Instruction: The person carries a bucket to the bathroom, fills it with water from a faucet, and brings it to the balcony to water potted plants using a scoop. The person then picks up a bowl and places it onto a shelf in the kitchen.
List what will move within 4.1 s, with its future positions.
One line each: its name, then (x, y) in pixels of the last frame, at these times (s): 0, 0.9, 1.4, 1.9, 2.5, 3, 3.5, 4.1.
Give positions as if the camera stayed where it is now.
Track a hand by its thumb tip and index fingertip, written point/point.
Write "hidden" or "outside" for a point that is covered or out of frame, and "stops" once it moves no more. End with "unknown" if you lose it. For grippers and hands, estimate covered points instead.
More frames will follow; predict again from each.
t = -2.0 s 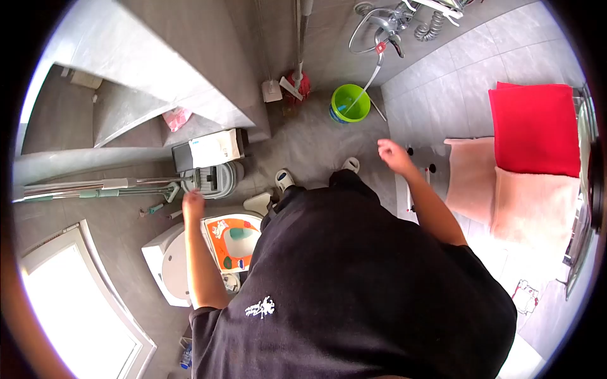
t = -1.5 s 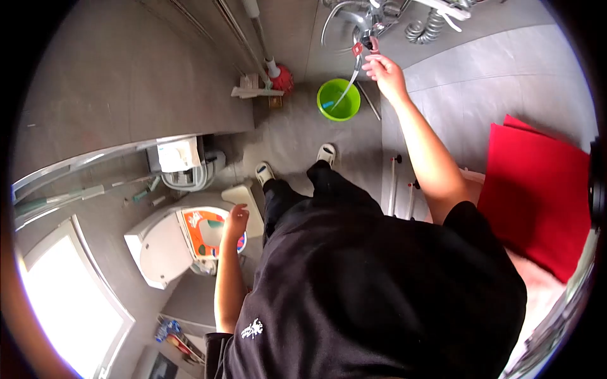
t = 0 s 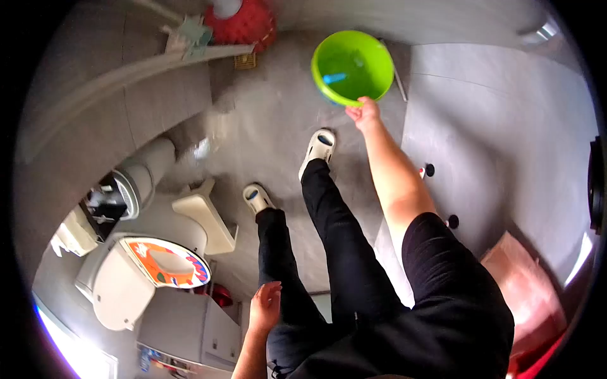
green plastic bucket: (353, 68) (379, 354) (380, 373) (411, 362) (453, 335) (490, 307) (538, 258) hidden
left hand: (278, 290)/(278, 283) (210, 300)/(212, 299) (373, 336)/(372, 334) (385, 338)/(383, 335) (417, 332)/(416, 328) (439, 324)/(436, 321) (493, 278)/(489, 276) (564, 141)/(561, 135)
right hand: (361, 97)/(360, 96) (362, 354)/(365, 348) (365, 372)/(365, 369) (400, 362)/(399, 359) (445, 335)/(444, 331) (481, 309)/(480, 306) (531, 262)/(529, 258) (588, 146)/(586, 142)

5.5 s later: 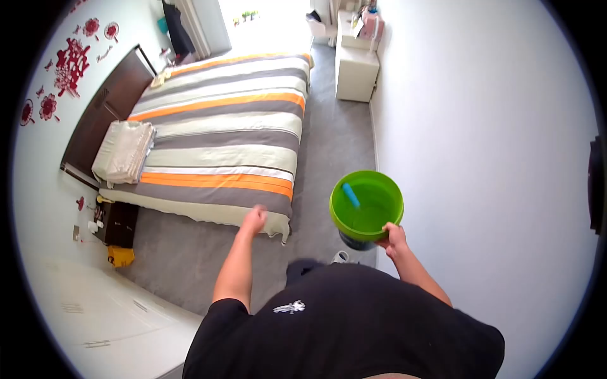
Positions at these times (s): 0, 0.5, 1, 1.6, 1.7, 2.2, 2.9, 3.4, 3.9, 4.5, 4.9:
green plastic bucket: (366, 208) (363, 99) (344, 37) (317, 8) (313, 5) (298, 0) outside outside outside outside (311, 0)
clear scoop with blue handle: (358, 207) (358, 207) (358, 207) (358, 207) (358, 207) outside outside outside outside outside outside
left hand: (264, 213)/(263, 212) (256, 203)/(254, 206) (327, 41)/(325, 47) (307, 12)/(306, 15) (304, 10)/(303, 12) (293, 4)/(291, 6) outside outside outside outside outside/(307, 0)
right hand: (386, 223)/(383, 222) (380, 110)/(378, 114) (360, 44)/(361, 46) (331, 13)/(332, 16) (328, 9)/(330, 13) outside outside outside outside outside outside

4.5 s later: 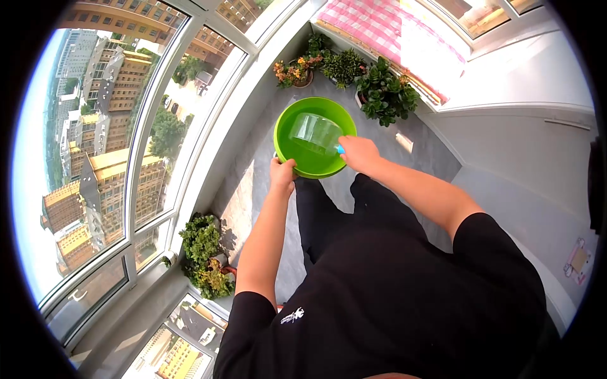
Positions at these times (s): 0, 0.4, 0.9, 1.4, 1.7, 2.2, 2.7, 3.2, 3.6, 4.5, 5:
green plastic bucket: (315, 137) (300, 110) (296, 118) (291, 110) (296, 111) stops
clear scoop with blue handle: (316, 135) (298, 104) (304, 64) (305, 45) (305, 43) (306, 45) (306, 48) (307, 47) (307, 46) (351, 65) (349, 110)
left hand: (296, 159)/(288, 153) (276, 115)/(273, 110) (275, 115)/(275, 111) (273, 91)/(273, 87) (296, 60)/(293, 53) (304, 69)/(301, 63) (305, 71)/(302, 65) (305, 71)/(303, 65) (306, 71)/(303, 65) (312, 58)/(311, 58) (328, 89)/(341, 89)
right hand: (346, 153)/(345, 145) (315, 119)/(317, 116) (314, 77)/(316, 75) (313, 57)/(315, 56) (312, 54)/(314, 53) (313, 57)/(315, 55) (312, 60)/(316, 57) (313, 59)/(316, 56) (313, 58)/(317, 55) (344, 81)/(347, 80) (341, 126)/(345, 126)

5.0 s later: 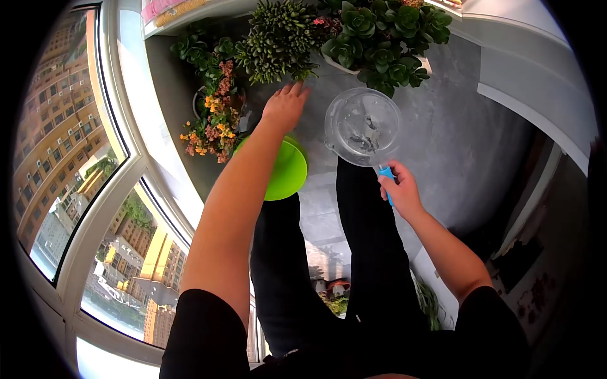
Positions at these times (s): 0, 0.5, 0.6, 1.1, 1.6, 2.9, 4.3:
green plastic bucket: (283, 168) (283, 168) (283, 168) (283, 168) (283, 168) (283, 168) (310, 155)
clear scoop with blue handle: (364, 128) (321, 108) (314, 107) (261, 107) (269, 93) (269, 78) (303, 153)
left hand: (292, 105)/(308, 85) (289, 101)/(311, 79) (289, 109)/(302, 86) (272, 211)/(257, 201) (295, 209)/(289, 197) (304, 207)/(299, 196) (295, 183)/(288, 175)
right hand: (380, 175)/(381, 165) (339, 138)/(340, 131) (332, 134)/(333, 128) (297, 117)/(292, 115) (300, 99)/(300, 98) (304, 80)/(301, 86) (325, 154)/(322, 147)

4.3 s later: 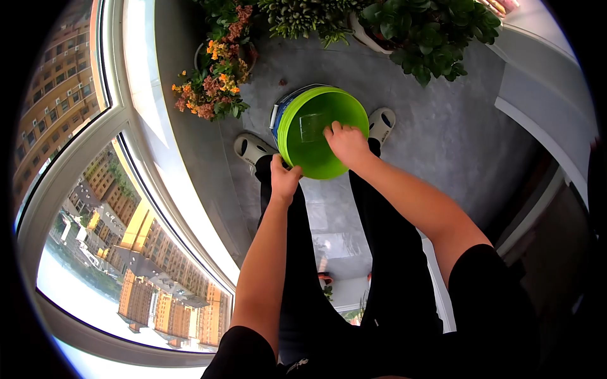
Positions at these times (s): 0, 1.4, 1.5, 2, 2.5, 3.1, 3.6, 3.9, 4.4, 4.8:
green plastic bucket: (321, 132) (349, 132) stops
clear scoop with blue handle: (314, 127) (387, 134) (400, 133) (447, 123) (474, 104) (469, 61) (472, 54) stops
left hand: (299, 162)/(292, 151) (345, 58)/(346, 52) (378, 51)/(378, 48) (478, 69)/(477, 69) (434, 78)/(441, 68) (421, 78)/(432, 76) (421, 80)/(426, 70) stops
right hand: (340, 132)/(338, 124) (418, 174)/(411, 159) (425, 176)/(419, 161) (453, 166)/(451, 155) (475, 142)/(473, 133) (459, 92)/(459, 86) (454, 78)/(459, 76) stops

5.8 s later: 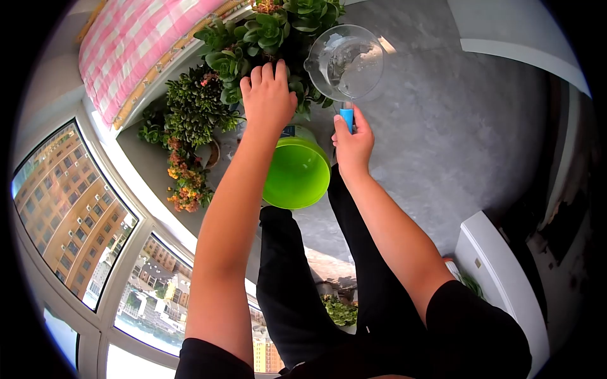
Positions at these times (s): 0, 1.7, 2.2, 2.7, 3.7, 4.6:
clear scoop with blue handle: (346, 64) (314, 67) (312, 65) (315, 62) (320, 54) (284, 179)
left hand: (291, 93)/(284, 63) (305, 123)/(292, 92) (306, 122)/(292, 91) (306, 122)/(293, 91) (297, 129)/(286, 97) (267, 191)/(264, 189)
right hand: (338, 117)/(348, 104) (306, 124)/(317, 106) (305, 122)/(316, 104) unknown

